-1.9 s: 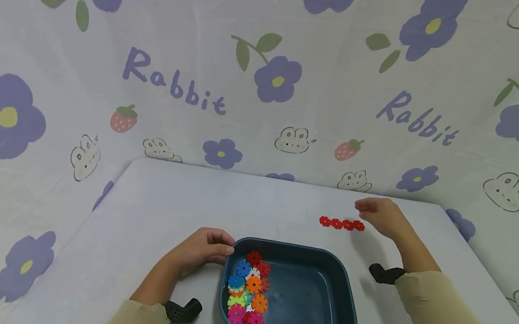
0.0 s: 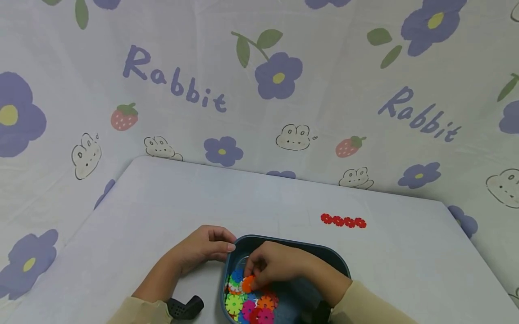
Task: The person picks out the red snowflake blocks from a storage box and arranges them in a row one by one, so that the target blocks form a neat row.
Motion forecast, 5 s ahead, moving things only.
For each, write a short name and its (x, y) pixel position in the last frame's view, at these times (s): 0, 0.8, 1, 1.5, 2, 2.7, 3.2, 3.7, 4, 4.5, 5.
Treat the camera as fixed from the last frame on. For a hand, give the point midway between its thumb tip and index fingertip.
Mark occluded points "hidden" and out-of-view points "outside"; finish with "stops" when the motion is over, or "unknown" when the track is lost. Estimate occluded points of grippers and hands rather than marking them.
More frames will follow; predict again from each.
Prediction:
red snowflake block: hidden (247, 269) (247, 267) (249, 266) (246, 266) (245, 264) (247, 258) (269, 224) (313, 200) (361, 205) (376, 216)
right hand: (253, 271) (250, 261) (250, 259) (249, 256) (249, 258) (249, 254) (251, 248) (272, 217) (312, 196) (353, 198) (365, 209)

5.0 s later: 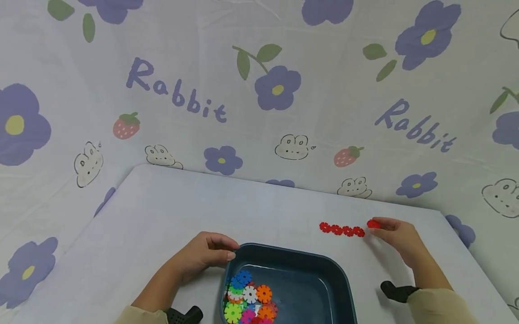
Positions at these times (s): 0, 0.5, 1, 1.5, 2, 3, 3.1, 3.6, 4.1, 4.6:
right hand: (364, 217) (364, 224) (363, 224) (362, 225) (361, 218) (250, 307) (248, 310) (241, 303) (250, 304) (248, 299)

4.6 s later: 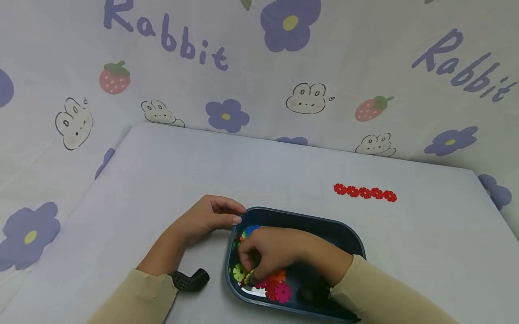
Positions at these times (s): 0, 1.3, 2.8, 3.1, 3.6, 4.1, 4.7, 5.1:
red snowflake block: hidden (241, 271) (245, 255) (245, 249) (290, 178) (329, 179) (328, 187) (327, 187)
right hand: (256, 266) (247, 259) (248, 248) (249, 241) (293, 178) (325, 176) (323, 184) (325, 183)

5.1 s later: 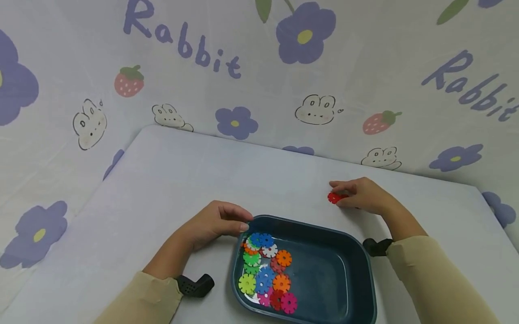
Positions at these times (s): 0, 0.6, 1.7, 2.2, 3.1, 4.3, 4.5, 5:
red snowflake block: (277, 300) (277, 300) (277, 299) hidden hidden (254, 290) (254, 285) (254, 263)
right hand: (331, 193) (341, 182) (279, 283) (284, 282) (276, 279) (266, 277) (265, 271) (263, 253)

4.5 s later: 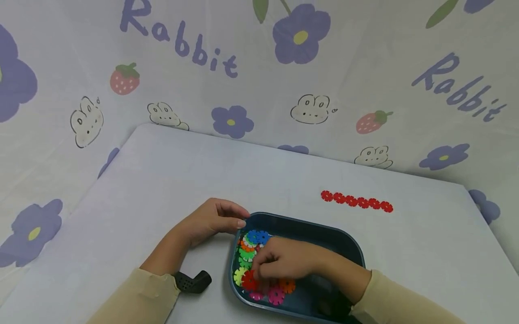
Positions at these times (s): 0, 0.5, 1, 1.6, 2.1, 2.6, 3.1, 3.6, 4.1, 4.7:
red snowflake block: (251, 281) (251, 259) (275, 234) (378, 189) (405, 205) (401, 208) stops
right hand: (262, 267) (260, 250) (274, 223) (366, 182) (392, 198) (390, 203) (390, 204) (390, 205) (375, 188) (295, 210)

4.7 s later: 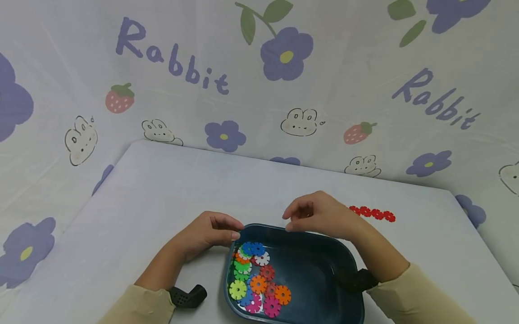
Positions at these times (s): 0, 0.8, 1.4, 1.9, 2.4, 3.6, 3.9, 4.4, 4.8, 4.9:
red snowflake block: hidden hidden hidden (256, 266) (256, 270) (251, 259) (252, 256) (273, 216) (307, 178) (315, 175)
right hand: (287, 218) (262, 260) (267, 248) (262, 255) (262, 263) (250, 254) (251, 251) (270, 213) (300, 178) (307, 174)

